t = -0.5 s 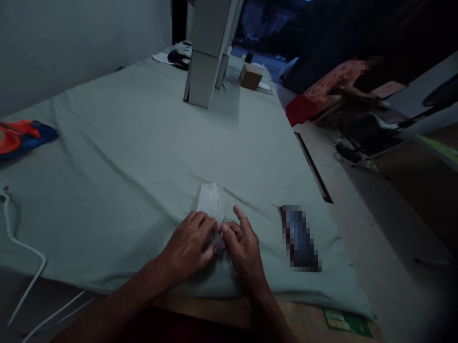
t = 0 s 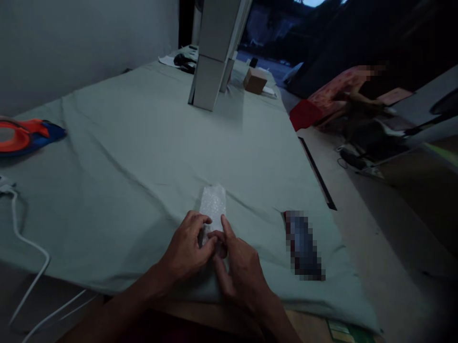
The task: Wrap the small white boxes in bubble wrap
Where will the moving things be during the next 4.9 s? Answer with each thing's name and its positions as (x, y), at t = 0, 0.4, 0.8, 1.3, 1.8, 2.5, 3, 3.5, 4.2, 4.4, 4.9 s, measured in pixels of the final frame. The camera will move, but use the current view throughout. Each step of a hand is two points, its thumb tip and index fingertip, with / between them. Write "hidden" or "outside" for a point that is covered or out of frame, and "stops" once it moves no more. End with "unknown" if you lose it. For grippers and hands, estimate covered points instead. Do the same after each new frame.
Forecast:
clear bubble wrap sheet: (213, 214) (214, 220) (214, 217) (214, 250) (212, 230) (211, 229) (210, 228) (211, 231) stops
left hand: (210, 236)/(213, 224) (210, 242)/(216, 229) (211, 243)/(221, 226) (200, 244)/(205, 215) (207, 233)/(210, 214) (211, 230)/(206, 199) (212, 227)/(206, 199) (211, 224)/(209, 201) (207, 224)/(210, 205) (207, 223)/(210, 206) (200, 224)/(198, 201)
right hand: (218, 250)/(223, 214) (232, 212)/(234, 203) (215, 203)/(218, 199) (225, 251)/(218, 244) (222, 228)/(219, 227) (213, 234)/(212, 221) (219, 223)/(212, 221) (217, 226)/(211, 227) (215, 242)/(212, 229) (214, 242)/(211, 231) (225, 238)/(225, 216)

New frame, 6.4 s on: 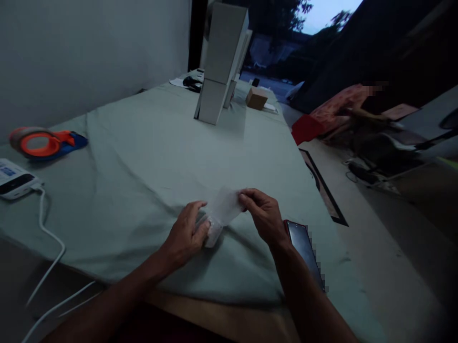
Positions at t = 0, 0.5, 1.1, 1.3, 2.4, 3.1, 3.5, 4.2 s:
clear bubble wrap sheet: (220, 214) (219, 218) (217, 221) (217, 222) (210, 211) (212, 208) (210, 225) (208, 225)
small white box with red logo: (213, 234) (211, 233) (208, 232) (210, 234) (209, 226) (211, 222) (209, 223) (258, 230)
right hand: (241, 195)/(237, 197) (236, 193)/(238, 187) (234, 199)/(230, 207) (226, 196)/(229, 192) (239, 192)/(234, 197) (225, 222)/(220, 211) (220, 244)/(216, 242) (255, 235)/(259, 221)

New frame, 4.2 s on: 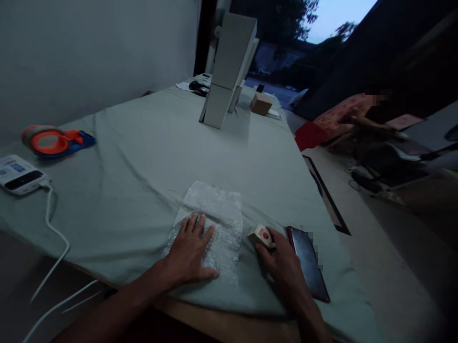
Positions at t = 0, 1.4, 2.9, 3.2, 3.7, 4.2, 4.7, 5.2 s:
clear bubble wrap sheet: (211, 229) hidden (208, 222) (204, 225) (202, 224) (208, 224) stops
small white box with red logo: (262, 236) (259, 238) (211, 226) stops
right hand: (259, 241)/(263, 227) (261, 243)/(260, 223) (257, 303)/(249, 280) outside/(284, 328) (241, 276)/(220, 261) (223, 243)/(221, 222) (216, 235)/(214, 217) (214, 235)/(211, 218)

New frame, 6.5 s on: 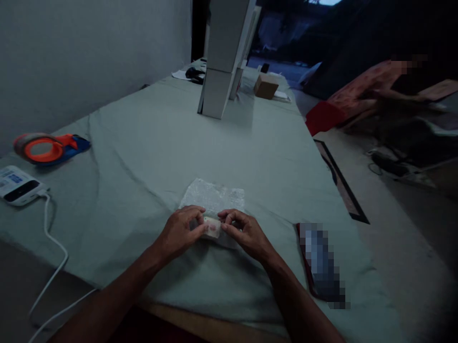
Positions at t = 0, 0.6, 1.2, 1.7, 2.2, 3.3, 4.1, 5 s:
clear bubble wrap sheet: (214, 210) (215, 213) (215, 212) (211, 210) (218, 210) (223, 221) (218, 213) (221, 214)
small white box with red logo: (211, 228) (212, 236) (203, 236) hidden hidden hidden hidden hidden
left hand: (205, 224)/(203, 227) (207, 227)/(205, 231) (191, 222)/(195, 207) (183, 220)/(179, 213) (202, 222)/(202, 226) (211, 243)/(219, 240) (210, 239)/(217, 212) (211, 240)/(223, 227)
right hand: (223, 225)/(228, 229) (222, 229)/(225, 232) (210, 242)/(204, 232) (208, 234)/(206, 236) (210, 251)/(203, 237) (231, 238)/(241, 215) (219, 249)/(220, 217) (218, 205)/(223, 206)

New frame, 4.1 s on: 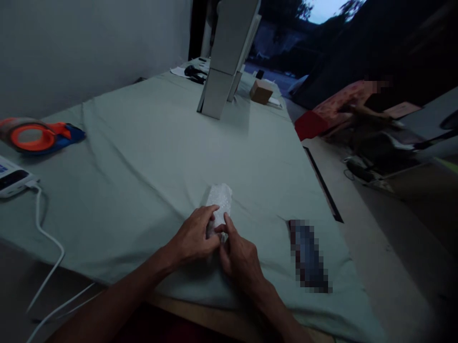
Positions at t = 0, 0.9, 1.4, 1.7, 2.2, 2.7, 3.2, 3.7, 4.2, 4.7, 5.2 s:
clear bubble wrap sheet: (219, 210) (221, 210) (220, 236) (219, 240) (214, 223) (213, 225) (211, 224) (211, 226) stops
left hand: (214, 233)/(220, 208) (214, 234)/(226, 222) (210, 231)/(210, 204) (208, 232)/(214, 227) (213, 228)/(209, 199) (216, 228)/(209, 197) (216, 224)/(212, 197) (211, 224)/(212, 200) (210, 220)/(212, 200) (209, 221)/(212, 202) (193, 213)/(199, 204)
right hand: (222, 243)/(225, 212) (220, 201)/(224, 202) (225, 239)/(220, 232) (227, 244)/(215, 232) (221, 215)/(219, 224) (217, 224)/(214, 222) (218, 216)/(214, 224) (221, 230)/(215, 219) (217, 234)/(213, 222) (235, 224)/(229, 217) (232, 225)/(230, 216)

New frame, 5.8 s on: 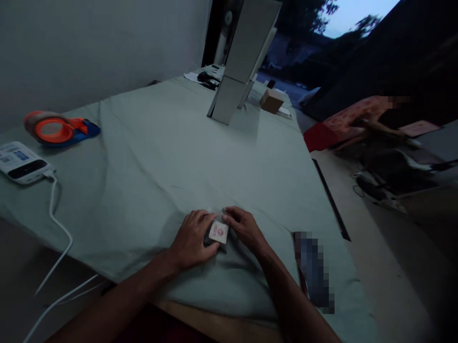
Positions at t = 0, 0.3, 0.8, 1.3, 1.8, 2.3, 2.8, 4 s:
clear bubble wrap sheet: (217, 230) (223, 226) (226, 229) (222, 226) (226, 226) (229, 224) (220, 223) (227, 220)
small white box with red logo: (219, 232) (221, 233) (228, 249) (227, 245) (225, 237) (223, 238) (220, 233) (221, 232)
left hand: (215, 243)/(220, 216) (213, 243)/(223, 213) (216, 224)/(211, 199) (214, 226)/(215, 216) (219, 219)/(217, 202) (218, 210)/(220, 210) (201, 201)/(202, 193) (210, 210)/(219, 203)
right hand: (224, 216)/(221, 213) (234, 203)/(230, 204) (239, 192)/(235, 195) (231, 219)/(239, 205) (239, 214)/(239, 222) (247, 215)/(240, 222) (250, 212)/(246, 222) (243, 215)/(233, 207)

